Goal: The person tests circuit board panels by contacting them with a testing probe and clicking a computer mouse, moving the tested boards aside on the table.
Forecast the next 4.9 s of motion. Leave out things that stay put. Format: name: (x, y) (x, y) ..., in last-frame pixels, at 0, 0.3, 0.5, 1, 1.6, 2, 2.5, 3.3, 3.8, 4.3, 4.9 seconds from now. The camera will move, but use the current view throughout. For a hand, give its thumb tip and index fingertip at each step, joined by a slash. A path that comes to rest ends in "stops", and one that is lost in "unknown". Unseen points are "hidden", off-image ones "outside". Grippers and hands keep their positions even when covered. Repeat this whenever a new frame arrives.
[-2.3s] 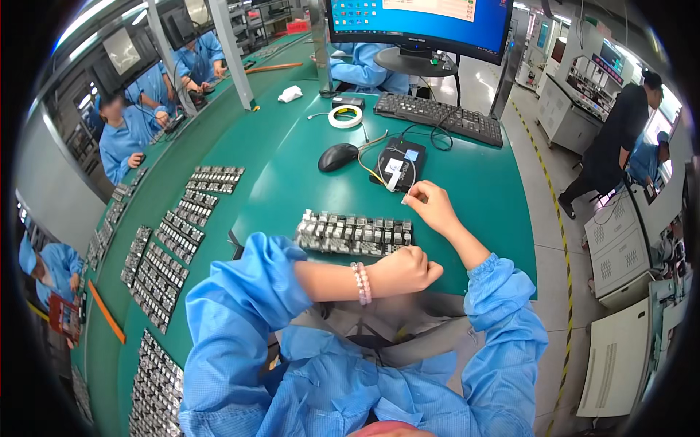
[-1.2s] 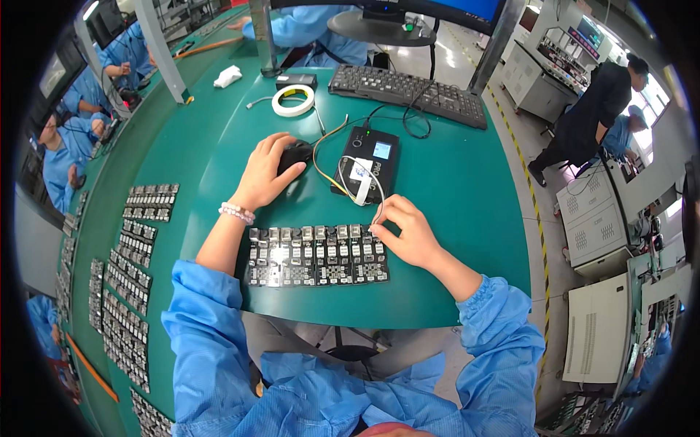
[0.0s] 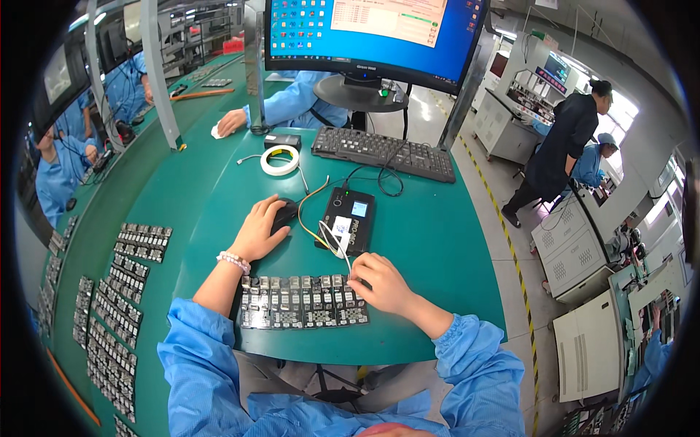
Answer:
white test probe cable: (346, 259) (343, 258) (342, 257) (346, 257) (352, 258) (356, 250) (362, 244) (357, 250) (344, 261) (345, 260) (354, 251)

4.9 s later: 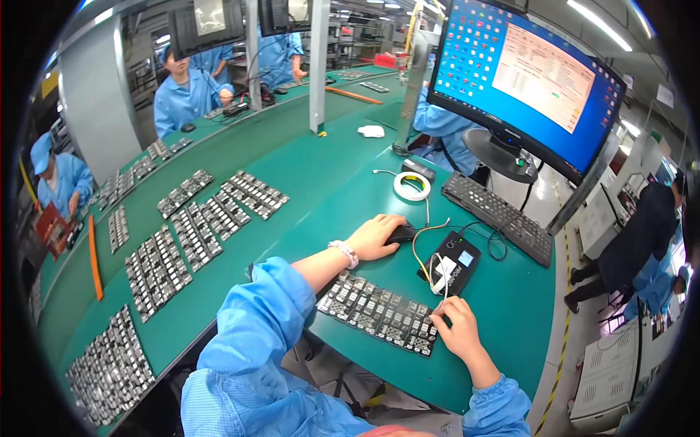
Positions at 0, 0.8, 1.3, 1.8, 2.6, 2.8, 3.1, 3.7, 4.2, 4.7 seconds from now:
white test probe cable: (446, 291) (452, 291) (456, 290) (456, 290) (458, 287) (458, 285) (460, 286) (456, 291) (430, 291) (433, 293)

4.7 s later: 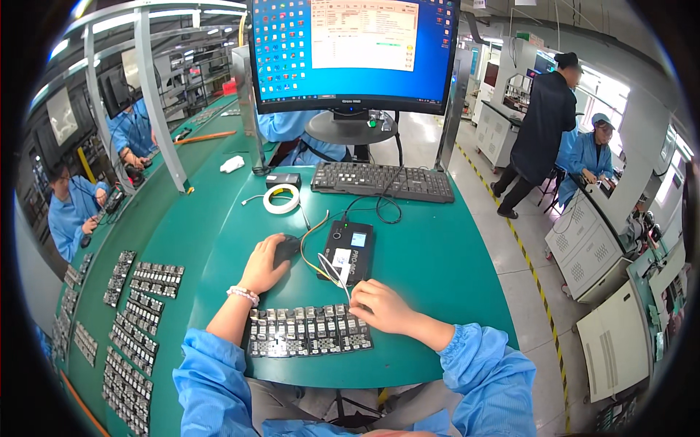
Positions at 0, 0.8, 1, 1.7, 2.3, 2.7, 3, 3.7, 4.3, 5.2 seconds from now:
white test probe cable: (345, 287) (367, 272) (365, 269) (362, 268) (344, 288) (347, 289) (349, 292) (334, 285) (325, 282) (318, 285)
left hand: (286, 265)/(282, 238) (299, 259)/(292, 233) (296, 258)/(290, 233) (294, 259)/(287, 234) (283, 265)/(276, 236) stops
right hand: (353, 311)/(356, 308) (370, 303)/(375, 299) (368, 302)/(374, 298) (366, 301)/(373, 298) (351, 309)/(356, 306) (353, 313)/(359, 309) (353, 310)/(357, 307) (329, 313)/(337, 309) (328, 312)/(333, 308) (326, 314)/(330, 311)

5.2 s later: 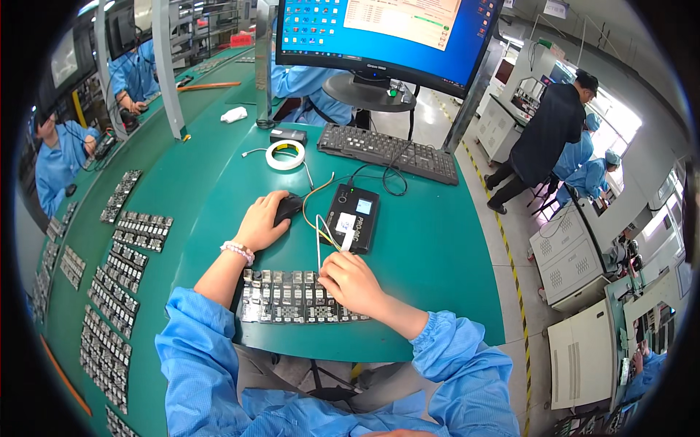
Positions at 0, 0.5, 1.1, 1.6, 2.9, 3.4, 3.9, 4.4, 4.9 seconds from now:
white test probe cable: (318, 249) (327, 245) (330, 243) (334, 242) (327, 247) (327, 245) (338, 242) (336, 253) (347, 245)
left hand: (285, 223)/(286, 194) (291, 221)/(288, 189) (170, 328)/(184, 279) outside outside outside outside/(467, 393) (461, 390)/(496, 373) outside/(471, 402)
right hand: (322, 281)/(327, 278) (325, 279)/(330, 276) (330, 278)/(335, 276) (330, 279)/(335, 278) (326, 283)/(330, 278) (326, 281)/(328, 278) (331, 279)/(334, 276) (328, 281)/(330, 278) (338, 274)/(340, 272)

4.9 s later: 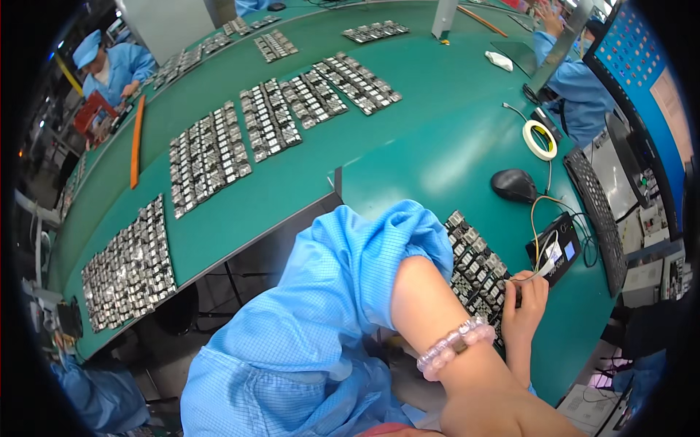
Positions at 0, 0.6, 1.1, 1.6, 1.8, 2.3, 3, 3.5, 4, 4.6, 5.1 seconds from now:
white test probe cable: (538, 270) (539, 258) (529, 250) (510, 249) stops
right hand: (508, 283)/(512, 284) (503, 285)/(507, 284) (501, 276)/(506, 275) (490, 276)/(496, 274) stops

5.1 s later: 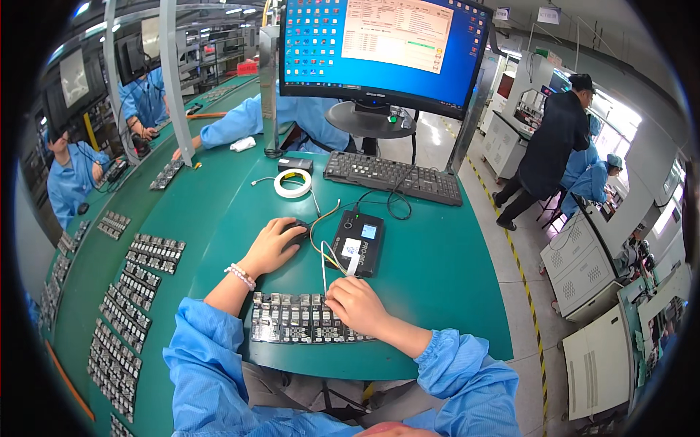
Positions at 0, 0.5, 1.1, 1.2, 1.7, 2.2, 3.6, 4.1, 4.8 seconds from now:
white test probe cable: (324, 274) (330, 270) (325, 275) (324, 273) (329, 274) (329, 260) (303, 269) (315, 266) (323, 260)
right hand: (328, 304)/(331, 300) (332, 303)/(335, 301) (329, 303)/(332, 299) (328, 304)/(331, 299) (331, 305)/(335, 300) (318, 292)/(324, 290) (304, 300)/(307, 296) (311, 297)/(315, 294) (317, 286)/(326, 285)

